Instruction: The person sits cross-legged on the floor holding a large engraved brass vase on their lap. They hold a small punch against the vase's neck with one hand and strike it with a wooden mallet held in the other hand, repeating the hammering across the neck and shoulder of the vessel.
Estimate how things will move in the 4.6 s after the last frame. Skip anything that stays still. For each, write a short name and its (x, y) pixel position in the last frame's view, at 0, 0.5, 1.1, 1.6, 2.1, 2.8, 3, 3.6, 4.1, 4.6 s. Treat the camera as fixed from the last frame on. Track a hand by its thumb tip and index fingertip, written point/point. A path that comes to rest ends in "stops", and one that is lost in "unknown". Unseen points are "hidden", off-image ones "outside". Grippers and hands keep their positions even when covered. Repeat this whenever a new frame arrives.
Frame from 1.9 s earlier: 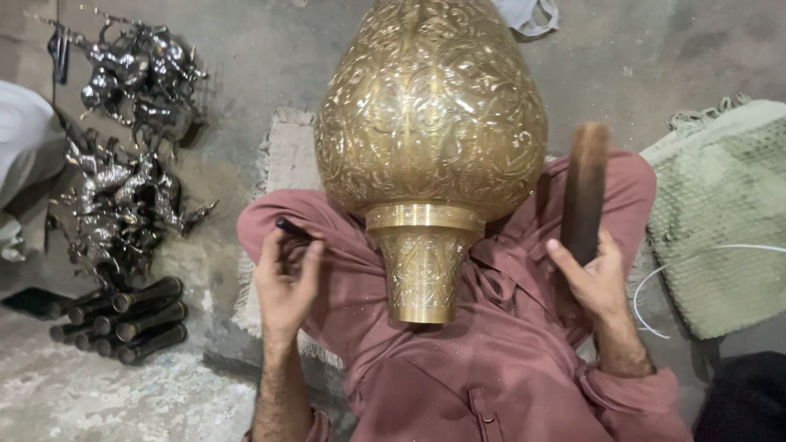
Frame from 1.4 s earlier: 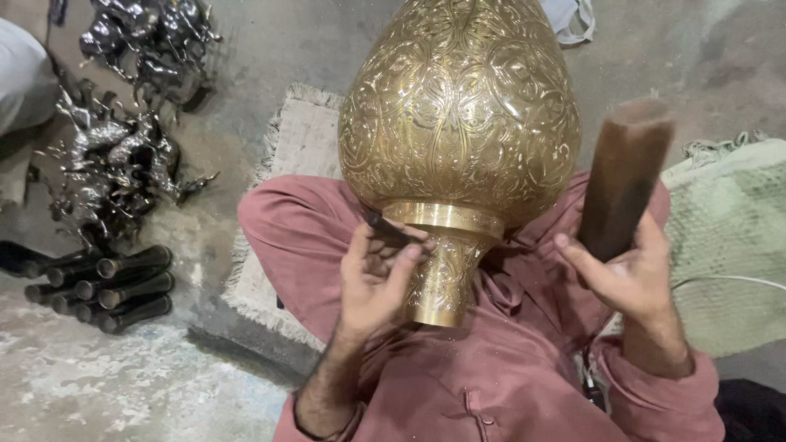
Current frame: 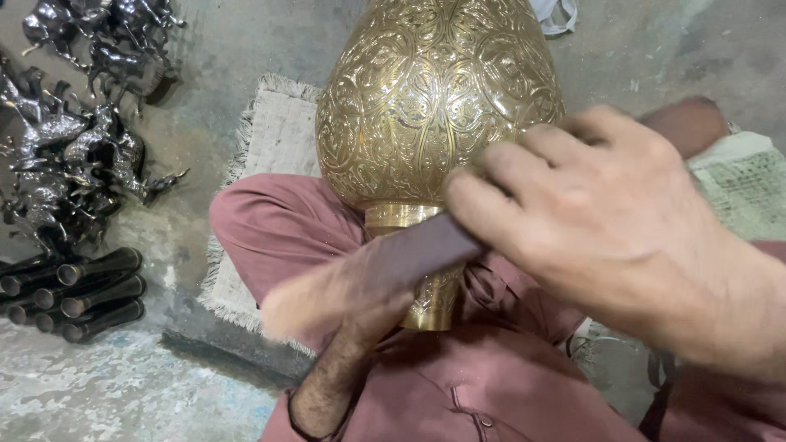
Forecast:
wooden mallet stick: (479, 221) (499, 202) (554, 182) (538, 188) (558, 189) (556, 178) (554, 175) (597, 163) (537, 264) (521, 275)
small dark metal punch: hidden hidden hidden hidden hidden hidden hidden (350, 212) (497, 245) (493, 284)
left hand: (410, 269)/(411, 251) (418, 259)/(411, 246) (404, 263)/(397, 243) (417, 261)/(419, 229) (414, 254)/(425, 236) (413, 248)/(421, 229) (415, 250)/(415, 226) (372, 229)/(358, 192) (453, 249)/(493, 231) (469, 258)/(509, 275)
right hand: (498, 223)/(481, 188) (520, 180)/(516, 163) (542, 171)/(523, 155) (538, 174)/(542, 153) (562, 181)/(550, 155) (560, 156)/(565, 143) (545, 175)/(543, 129) (555, 200)/(589, 138) (497, 302)/(508, 291) (482, 309)/(520, 285)

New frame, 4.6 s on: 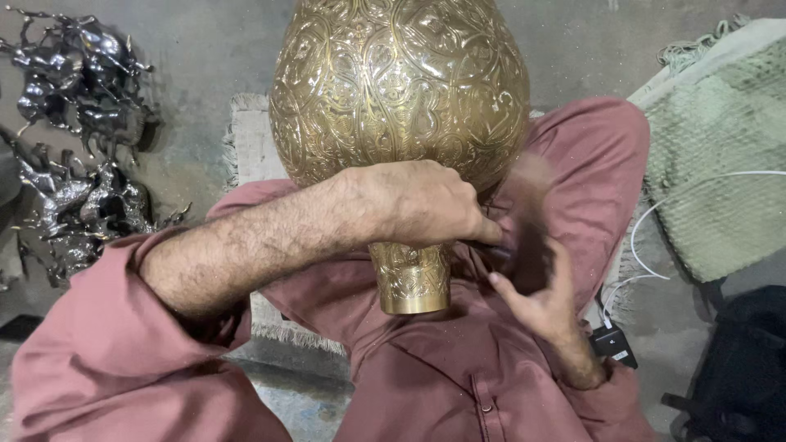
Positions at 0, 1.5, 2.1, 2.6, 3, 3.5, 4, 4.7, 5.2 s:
wooden mallet stick: (531, 233) (575, 296) (561, 284) (514, 247) (625, 259) (625, 243) (587, 220) (515, 274) (541, 279)
small dark metal punch: (491, 250) (483, 243) (474, 238) (467, 234) (470, 225) (450, 218) (446, 211) (469, 245) (466, 253)
left hand: (461, 229)/(508, 238) (460, 227)/(506, 235) (444, 221)/(482, 224) (427, 224)/(472, 220) (427, 228)/(471, 209) (411, 231)/(454, 209) (408, 238)/(454, 195) (416, 244)/(460, 241) (435, 252)/(475, 255)
right hand: (498, 275)/(531, 244) (497, 280)/(526, 269) (503, 271)/(535, 259) (501, 259)/(514, 263) (536, 250)/(562, 227) (543, 242)/(575, 210) (551, 227)/(565, 195) (527, 238)/(551, 231) (525, 241)/(551, 232)

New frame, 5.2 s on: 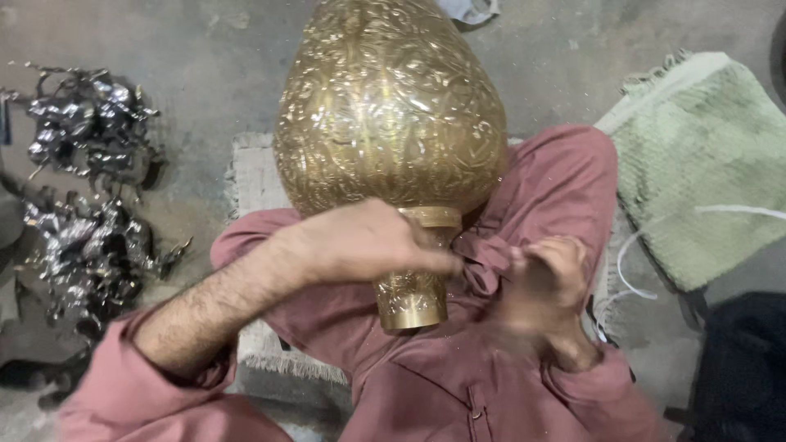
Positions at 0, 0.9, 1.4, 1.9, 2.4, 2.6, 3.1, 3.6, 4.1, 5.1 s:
wooden mallet stick: (531, 292) (528, 188) (504, 195) (462, 225) (461, 209) (463, 201) (469, 194) (435, 176) (470, 184) (460, 175)
small dark metal punch: (457, 269) (380, 241) (374, 265) hidden hidden hidden hidden hidden hidden hidden
left hand: (428, 269)/(466, 270) (395, 246)/(380, 227) (393, 264)/(367, 252) (415, 278)/(402, 259) (426, 281)/(439, 265) (408, 267)/(405, 248) (418, 261)/(410, 239) (416, 246)/(407, 225) (422, 243)/(417, 224) (424, 236)/(420, 216)
right hand: (513, 257)/(536, 246) (536, 227)/(543, 183) (553, 208)/(543, 151) (491, 215)/(463, 166) (490, 198)/(462, 158) (491, 179)/(471, 158) (509, 174)/(480, 146) (502, 173)/(478, 135) (524, 161)/(499, 131) (508, 152)/(489, 133)

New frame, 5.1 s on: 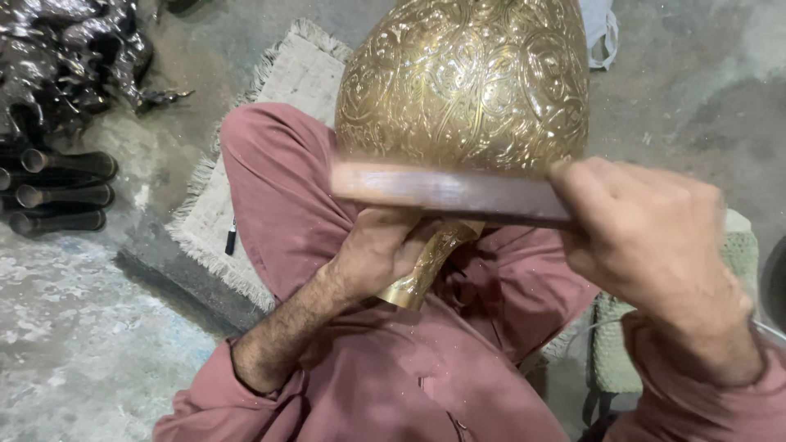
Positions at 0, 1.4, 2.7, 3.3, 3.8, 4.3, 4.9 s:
wooden mallet stick: (510, 199) (573, 188) (587, 174) (523, 198) (618, 148) (594, 166) (561, 172)
left hand: (431, 233)/(440, 213) (441, 238)/(453, 201) (436, 230)/(448, 191) (436, 235)/(443, 201) stops
right hand: (565, 204)/(563, 177) (572, 208)/(581, 177) (551, 224)/(555, 200) (543, 221)/(547, 197) (546, 218)/(566, 184) (540, 211)/(550, 192) (528, 225)/(537, 200)

